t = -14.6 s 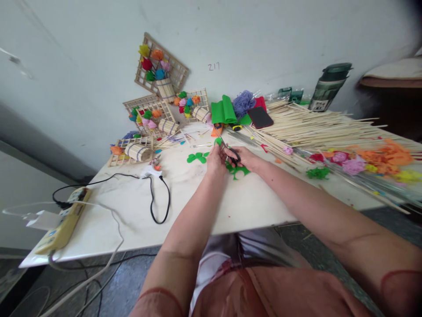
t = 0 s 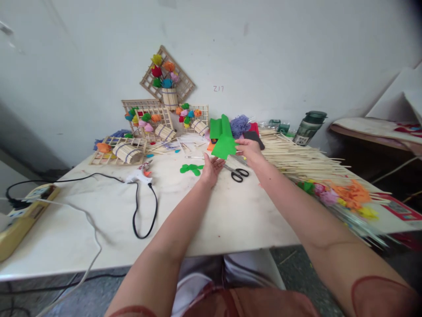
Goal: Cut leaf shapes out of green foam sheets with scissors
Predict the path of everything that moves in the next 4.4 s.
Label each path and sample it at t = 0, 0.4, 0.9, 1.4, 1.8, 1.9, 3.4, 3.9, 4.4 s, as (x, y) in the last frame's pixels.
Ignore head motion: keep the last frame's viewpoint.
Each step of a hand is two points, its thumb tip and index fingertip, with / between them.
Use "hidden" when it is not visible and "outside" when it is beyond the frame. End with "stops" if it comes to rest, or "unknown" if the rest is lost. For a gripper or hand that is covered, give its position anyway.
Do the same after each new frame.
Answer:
black-handled scissors: (231, 171) (231, 171) (231, 171) (231, 170) (232, 167) (232, 165) (239, 151) hidden hidden
green foam sheet: (224, 147) (221, 156) (217, 159) (215, 159) (214, 157) (213, 158) (227, 161) (226, 160) (219, 155)
left hand: (205, 152)/(220, 155) (221, 159)/(221, 156) (215, 160)/(215, 155) (213, 160)/(212, 156) (213, 160)/(211, 157) (213, 159)/(211, 157) (231, 166)/(227, 168) (228, 164)/(224, 168) (216, 157)/(213, 163)
right hand: (235, 147)/(234, 142) (231, 158)/(231, 152) (226, 165)/(225, 157) (238, 175)/(235, 167) (240, 173)/(235, 167) (240, 172)/(235, 166) (232, 161)/(234, 152) unknown

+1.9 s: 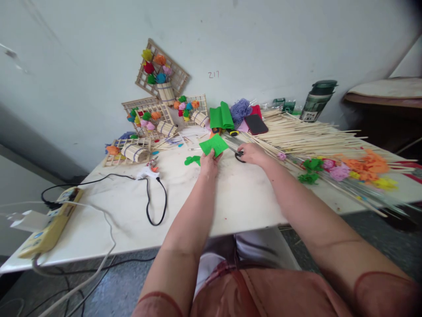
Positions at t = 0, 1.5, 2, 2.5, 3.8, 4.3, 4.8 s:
black-handled scissors: (234, 151) (239, 136) hidden hidden (226, 153) stops
green foam sheet: (214, 146) (228, 148) (227, 147) (219, 143) (211, 142) stops
left hand: (214, 148)/(212, 146) (232, 152)/(229, 154) (229, 150)/(225, 155) (217, 145)/(215, 151) (210, 144)/(209, 149) stops
right hand: (242, 158)/(237, 152) (233, 147)/(234, 138) unknown

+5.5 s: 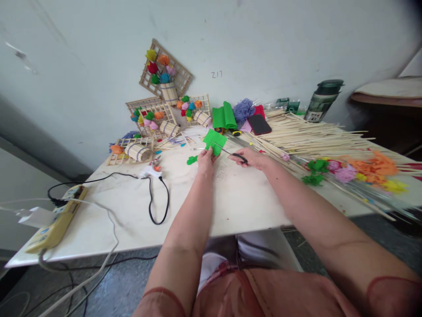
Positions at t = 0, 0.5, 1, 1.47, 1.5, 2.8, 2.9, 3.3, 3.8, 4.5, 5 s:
green foam sheet: (214, 143) (215, 143) (221, 145) (221, 146) (221, 146) (222, 145) (223, 145) (223, 145) (224, 149) (220, 154) (215, 150)
left hand: (213, 145)/(212, 148) (213, 145)/(212, 147) (218, 146)/(216, 150) (218, 146)/(216, 150) (218, 146)/(216, 149) (221, 146)/(216, 152) (221, 147)/(216, 153) (220, 146)/(217, 151) (221, 147)/(218, 153) (222, 147)/(217, 152) (217, 144)/(215, 149)

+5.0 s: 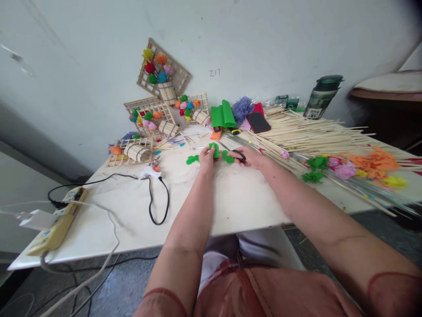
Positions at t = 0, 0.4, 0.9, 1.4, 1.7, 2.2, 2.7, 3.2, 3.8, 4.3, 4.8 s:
black-handled scissors: (229, 150) (231, 148) (239, 138) (242, 137) (240, 135) (240, 134) (236, 141) (232, 148) (230, 155) stops
green foam sheet: (214, 150) (215, 148) (227, 150) (231, 152) (229, 151) (228, 149) (225, 149) (215, 144) stops
left hand: (217, 143)/(214, 148) (218, 144)/(215, 146) (230, 151)/(224, 153) (234, 153)/(226, 156) (229, 150)/(224, 151) (230, 150)/(225, 154) (225, 148)/(221, 152) (215, 146)/(211, 150) stops
right hand: (225, 153)/(233, 158) (227, 152)/(231, 156) (231, 151)/(232, 141) (233, 148)/(235, 138) (231, 145)/(234, 138) (230, 143)/(233, 137) unknown

